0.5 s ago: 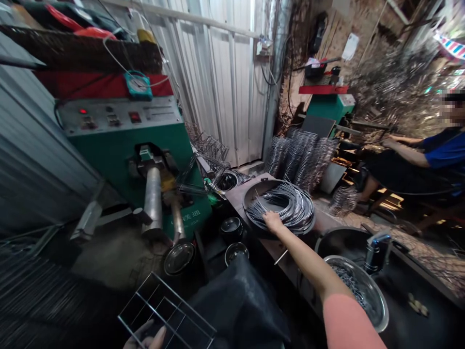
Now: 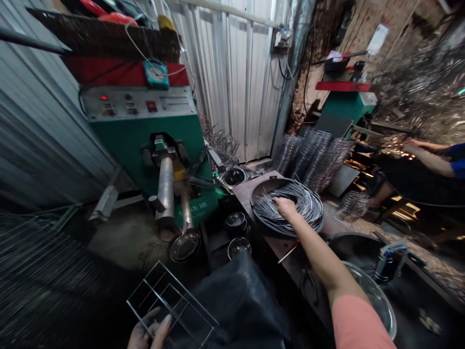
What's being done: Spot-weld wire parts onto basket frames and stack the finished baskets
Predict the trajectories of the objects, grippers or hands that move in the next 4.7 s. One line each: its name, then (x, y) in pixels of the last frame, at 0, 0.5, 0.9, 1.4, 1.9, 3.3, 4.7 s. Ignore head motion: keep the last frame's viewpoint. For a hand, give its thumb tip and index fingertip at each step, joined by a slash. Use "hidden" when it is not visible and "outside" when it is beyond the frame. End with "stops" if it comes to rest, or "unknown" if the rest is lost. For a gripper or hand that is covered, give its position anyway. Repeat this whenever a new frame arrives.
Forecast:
rectangular wire basket frame: hidden (171, 315) (145, 294) (169, 265) (174, 259) (178, 259) (178, 252)
U-shaped wire hoop: hidden (304, 161) (287, 186) (221, 228) (210, 246) (210, 235) (201, 230)
right hand: (274, 203)/(273, 202) (324, 154)/(325, 152) (304, 179)/(305, 177) (243, 216)/(238, 215) (210, 226)/(208, 228) (211, 219)/(210, 220) (201, 228)/(202, 229)

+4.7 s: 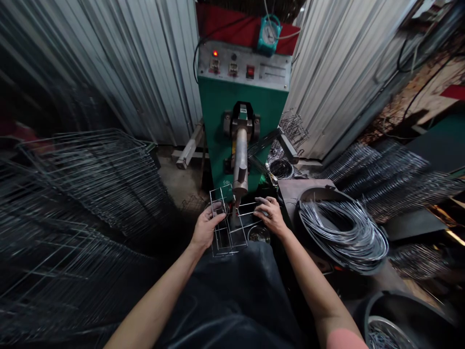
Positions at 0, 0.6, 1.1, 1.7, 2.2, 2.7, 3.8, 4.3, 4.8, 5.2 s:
rectangular wire basket frame: (227, 223) (225, 215) (225, 217) (190, 254) (206, 319) (220, 282) (212, 271) (225, 242) (228, 228) (231, 225)
U-shaped wire hoop: (253, 214) (250, 206) (250, 208) (248, 237) (249, 239) (255, 237) (241, 231) (254, 216) (252, 205) (252, 201)
left hand: (226, 215)/(221, 205) (223, 207)/(219, 198) (223, 205)/(219, 197) (183, 249)/(184, 229) (190, 278)/(201, 272) (184, 293)/(191, 281) (215, 279)/(205, 277) (223, 239)/(215, 238) (228, 223)/(221, 223) (229, 219)/(222, 219)
right hand: (253, 213)/(253, 213) (251, 206)/(251, 208) (251, 205)/(251, 206) (277, 239)/(274, 223) (262, 336)/(254, 331) (257, 293)/(250, 290) (236, 226)/(239, 225) (247, 211)/(249, 212) (247, 199)/(251, 200) (247, 196)/(252, 198)

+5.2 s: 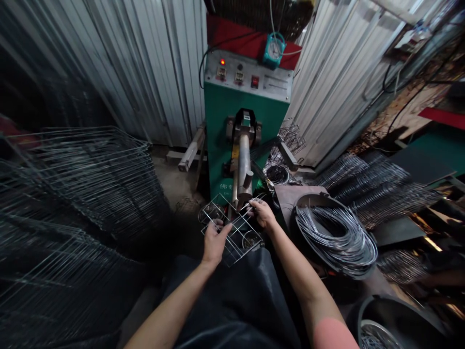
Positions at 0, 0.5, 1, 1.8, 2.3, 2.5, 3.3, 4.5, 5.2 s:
rectangular wire basket frame: (231, 229) (231, 228) (228, 229) (226, 221) (226, 222) (226, 220) (180, 281) outside (220, 317)
U-shaped wire hoop: (253, 206) (253, 202) (252, 202) (248, 201) (247, 203) (245, 203) (242, 243) (229, 244) (216, 239)
left hand: (230, 223)/(222, 222) (230, 223)/(222, 223) (225, 225)/(217, 226) (224, 217)/(215, 219) (225, 216)/(216, 219) (225, 216)/(216, 218) (174, 290)/(162, 287) (206, 226)/(212, 221) (204, 224)/(208, 210)
right hand: (248, 200)/(252, 202) (248, 201)/(251, 202) (245, 201)/(247, 202) (244, 196)/(246, 198) (243, 196)/(246, 198) (243, 196)/(245, 199) (269, 269)/(271, 261) (234, 229)/(236, 234) (218, 226)/(223, 236)

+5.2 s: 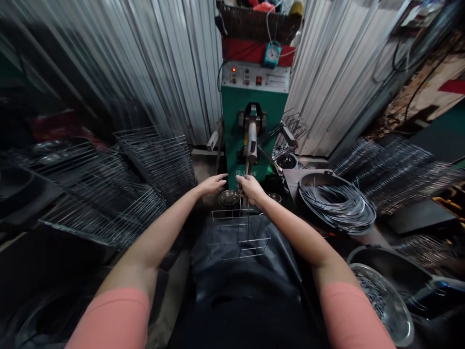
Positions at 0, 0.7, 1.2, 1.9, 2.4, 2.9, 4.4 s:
rectangular wire basket frame: (238, 235) (231, 235) (233, 233) (232, 232) (220, 230) (239, 256) (245, 244)
U-shaped wire hoop: (234, 189) (241, 200) (253, 204) (247, 197) (238, 183) (251, 181) (247, 187)
left hand: (225, 181)/(228, 175) (210, 228)/(212, 225) (214, 230)/(216, 226) (213, 229)/(212, 224) (226, 186)/(229, 169) (241, 171)/(245, 170) (240, 179)/(242, 182)
right hand: (235, 175)/(238, 180) (239, 195)/(231, 213) (249, 222)/(246, 238) (245, 199)/(242, 200) (240, 195)/(241, 197) (261, 173)/(259, 173) (256, 182)/(254, 182)

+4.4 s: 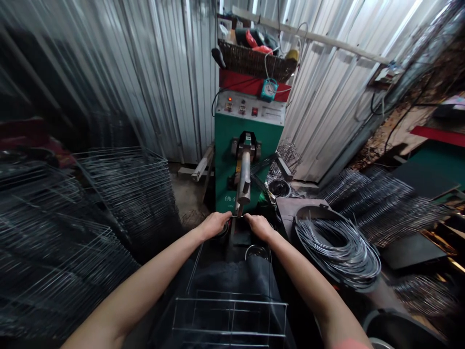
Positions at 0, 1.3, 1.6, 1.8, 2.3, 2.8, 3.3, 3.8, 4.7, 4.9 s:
rectangular wire basket frame: (230, 320) (230, 324) (230, 321) (232, 323) (232, 318) (224, 322) (216, 320) outside (211, 297) (206, 301)
U-shaped wire hoop: (236, 228) (237, 229) (237, 228) (237, 229) (236, 228) (235, 233) (231, 235) (221, 242) (243, 245) (238, 247)
left hand: (228, 219)/(230, 222) (228, 218)/(230, 221) (227, 218)/(229, 221) (227, 218)/(230, 220) (224, 218)/(227, 217) (184, 336)/(196, 341) (176, 332)/(175, 338) (159, 344)/(157, 343) (210, 313)/(198, 315) (205, 312)/(197, 323)

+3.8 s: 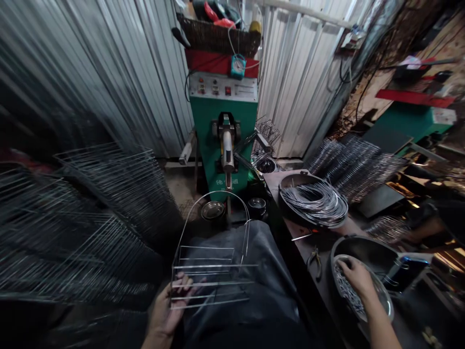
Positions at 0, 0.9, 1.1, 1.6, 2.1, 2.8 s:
rectangular wire basket frame: (212, 276) (215, 242) (212, 245) (210, 243) (208, 228) (210, 217)
U-shaped wire hoop: (217, 207) (235, 204) (231, 207) (231, 206) (231, 198) (231, 194)
small bent wire piece: hidden (245, 209) (241, 212) (239, 211) (234, 197) (233, 193)
left hand: (182, 277)/(180, 276) (216, 250)/(207, 254) (212, 250)/(207, 259) (211, 248)/(207, 255) (206, 230)/(201, 240) (208, 216)/(203, 226)
right hand: (337, 258)/(337, 260) (243, 207)/(246, 213) (242, 211)/(244, 216) (239, 211)/(242, 216) (235, 196)/(237, 204) (234, 192)/(235, 197)

